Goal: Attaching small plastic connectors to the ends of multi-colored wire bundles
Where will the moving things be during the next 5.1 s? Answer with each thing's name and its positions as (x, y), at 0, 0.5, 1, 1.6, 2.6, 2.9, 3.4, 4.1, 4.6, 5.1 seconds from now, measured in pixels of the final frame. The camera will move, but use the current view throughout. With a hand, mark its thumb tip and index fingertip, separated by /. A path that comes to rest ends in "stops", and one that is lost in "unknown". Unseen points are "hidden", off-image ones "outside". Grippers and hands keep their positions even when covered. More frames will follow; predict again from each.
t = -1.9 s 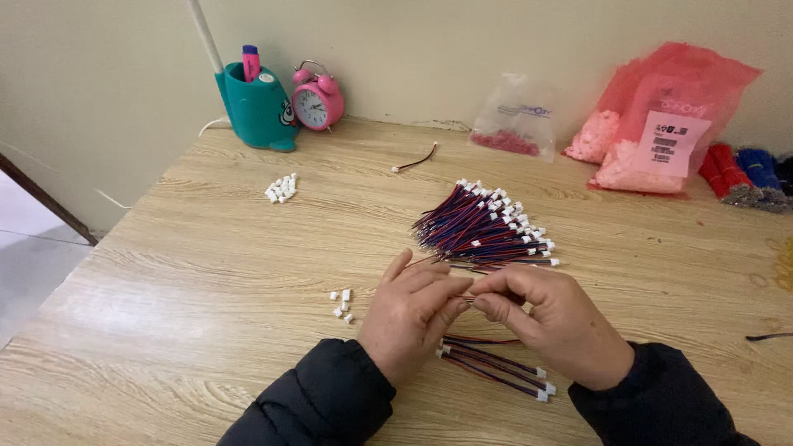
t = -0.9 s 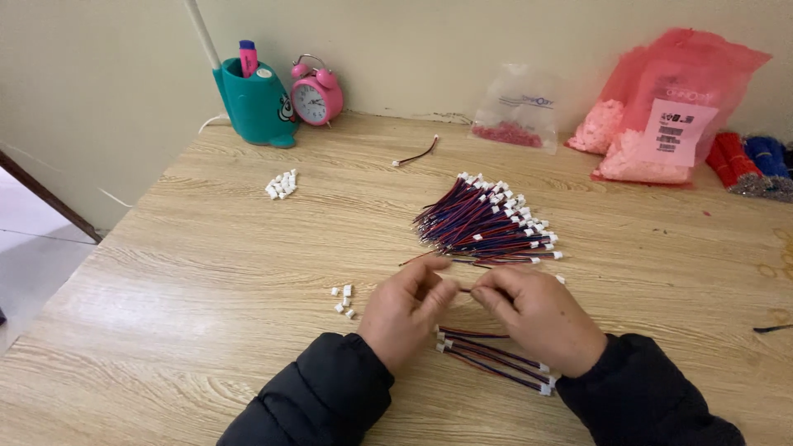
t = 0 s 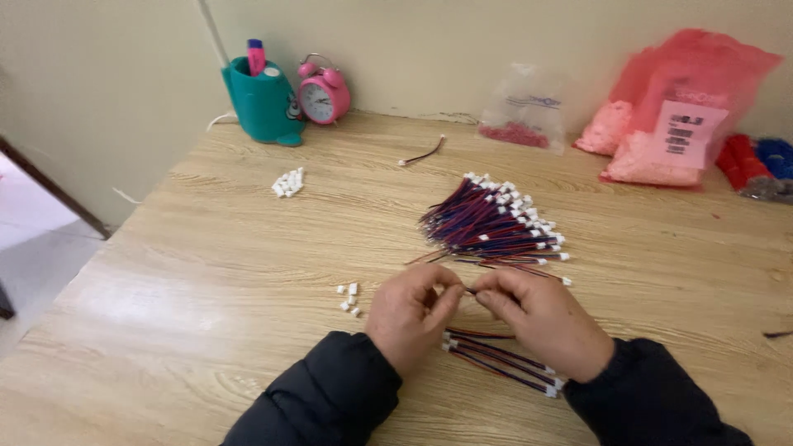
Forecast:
small white plastic connector: (341, 289) (341, 289) (344, 288) (465, 290) (463, 296) stops
left hand: (457, 289)/(458, 293) (344, 270)/(350, 254) (347, 288)/(345, 287) (457, 293)/(461, 286) stops
right hand: (477, 296)/(468, 296) (482, 291)/(490, 308) (478, 294)/(482, 310) (479, 295)/(482, 312) (480, 300)/(490, 315) (479, 302)/(490, 314) (477, 297)/(481, 310) (475, 299)/(481, 311) (472, 299)/(474, 311) (476, 292)/(477, 306)

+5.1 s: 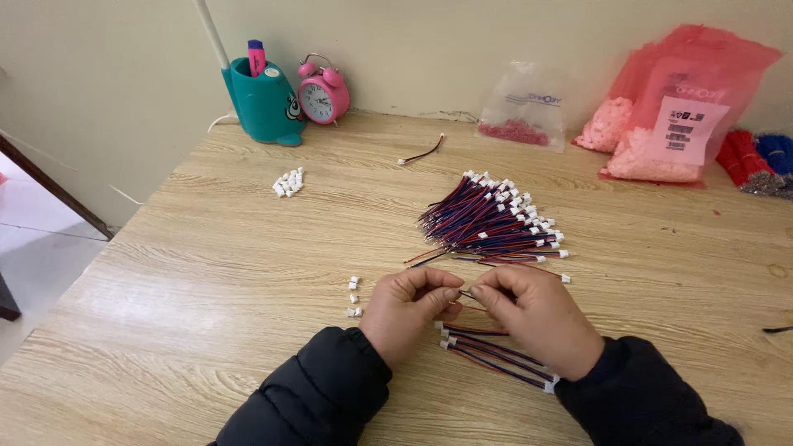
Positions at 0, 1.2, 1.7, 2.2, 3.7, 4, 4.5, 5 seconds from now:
red and blue wire bundle with white plug: (498, 300) (487, 284) (489, 287) (490, 290) (494, 292) (495, 293) (497, 333) (494, 339)
small white plastic connector: (458, 292) (445, 276) (448, 280) (449, 282) (452, 283) (456, 286) (448, 332) (451, 345)
left hand: (454, 292)/(459, 286) (441, 279)/(443, 271) (445, 283)/(446, 275) (446, 285)/(448, 277) (448, 287)/(452, 277) (450, 288)/(451, 282) (455, 301)/(460, 303) (467, 332)/(472, 322)
right hand: (474, 289)/(476, 303) (470, 289)/(463, 283) (467, 288)/(473, 290) (471, 284)/(476, 294) (468, 287)/(472, 295) (464, 289)/(471, 296) (534, 275)/(544, 269) (532, 283)/(558, 298)

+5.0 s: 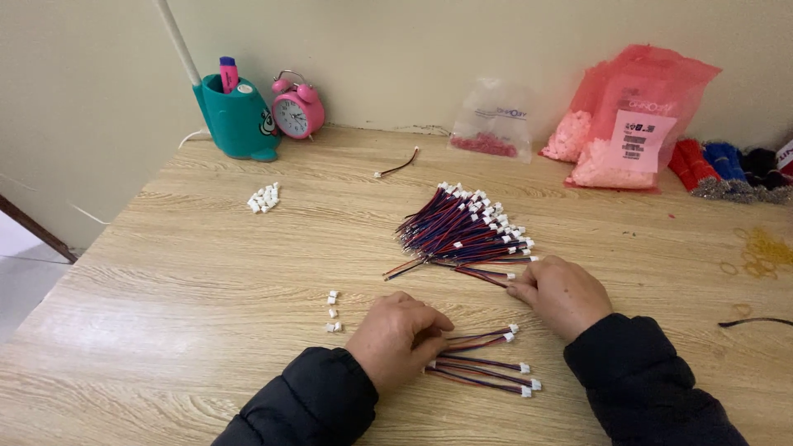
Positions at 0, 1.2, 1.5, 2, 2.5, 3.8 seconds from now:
red and blue wire bundle with white plug: (492, 280) (453, 302) (455, 317) (469, 288) (477, 309) (478, 307)
left hand: (445, 341)/(450, 330) (463, 327)/(458, 284) (457, 321)/(468, 317) (427, 297)/(428, 315) (441, 309)/(443, 317) (439, 302)/(438, 307)
right hand: (507, 289)/(531, 303) (466, 283)/(463, 276) (471, 282)/(463, 280) (511, 258)/(503, 252) (449, 309)/(449, 312) (452, 305)/(454, 316)

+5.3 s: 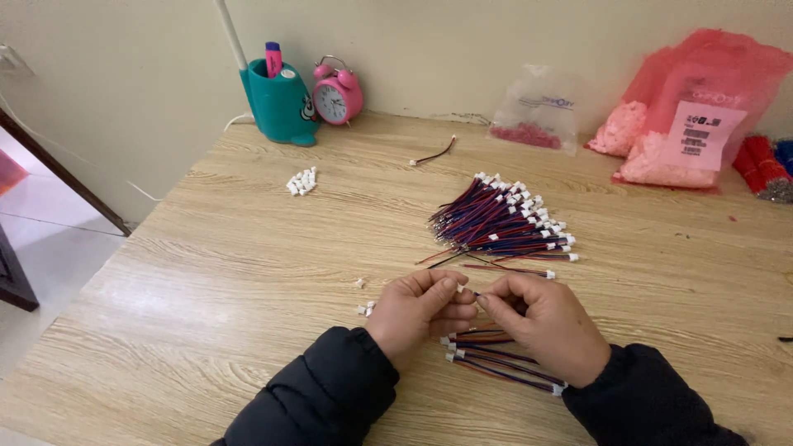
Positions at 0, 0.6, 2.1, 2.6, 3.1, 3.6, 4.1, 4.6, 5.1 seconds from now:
small white plastic connector: (460, 289) (473, 298) (461, 295) (456, 292) (461, 295) (465, 298) stops
left hand: (454, 281)/(462, 282) (468, 297)/(467, 298) (454, 286)/(463, 288) (453, 284)/(463, 283) (456, 293)/(464, 287) (459, 296)/(470, 290) (457, 295)/(461, 286) stops

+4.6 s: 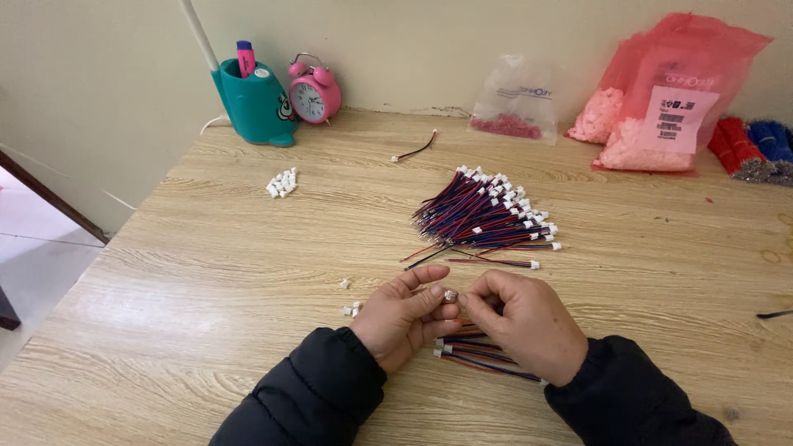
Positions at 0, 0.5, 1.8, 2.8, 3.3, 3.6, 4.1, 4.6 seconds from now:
red and blue wire bundle with white plug: (494, 304) (494, 306) (491, 303) (485, 296) (486, 296) (486, 296) (486, 301) (478, 314)
right hand: (464, 299)/(470, 312) (465, 305)/(474, 314) (465, 300)/(468, 311) (465, 295)/(470, 304) (466, 296)/(470, 301) (466, 296)/(469, 302) (460, 297)/(461, 299) (511, 257)/(505, 257)

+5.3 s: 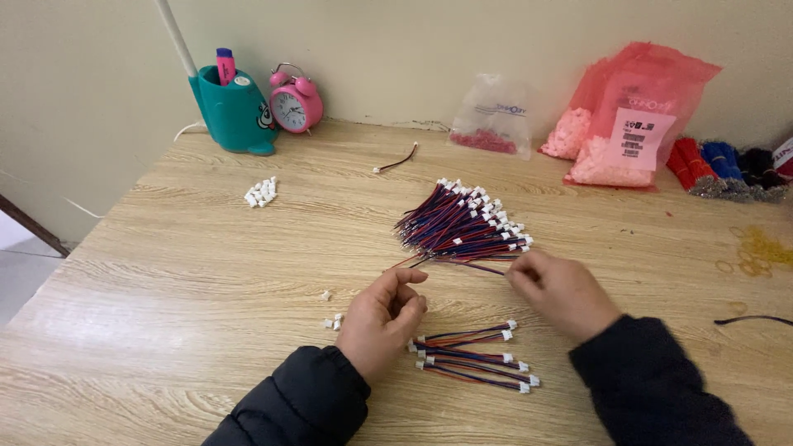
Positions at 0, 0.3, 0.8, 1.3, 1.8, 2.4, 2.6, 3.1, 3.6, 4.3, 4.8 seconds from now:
red and blue wire bundle with white plug: (478, 266) (475, 258) (442, 307) (462, 288) (478, 300) (478, 299) (477, 307) (480, 310) stops
small white plastic connector: (326, 295) (326, 295) (326, 295) (326, 295) (326, 295) (326, 295) (326, 295) (327, 293) (328, 292) (437, 295) (441, 301)
left hand: (421, 300)/(426, 282) (419, 293)/(423, 270) (443, 308)/(447, 304) (420, 296)/(423, 308) (426, 293)/(432, 293) (434, 301)/(433, 308) (428, 305)/(430, 306) (348, 276)/(350, 263) (328, 290)/(327, 290) (432, 293)/(429, 292) (437, 302)/(436, 308)
right hand: (512, 277)/(513, 280) (522, 263)/(522, 263) (462, 318)/(461, 290) (493, 291)/(493, 266) (459, 296)/(468, 309) (459, 296)/(456, 294) (453, 307)/(443, 305) (455, 303)/(463, 316) (453, 303)/(457, 314) (460, 302)/(465, 311) (455, 306)/(458, 313)

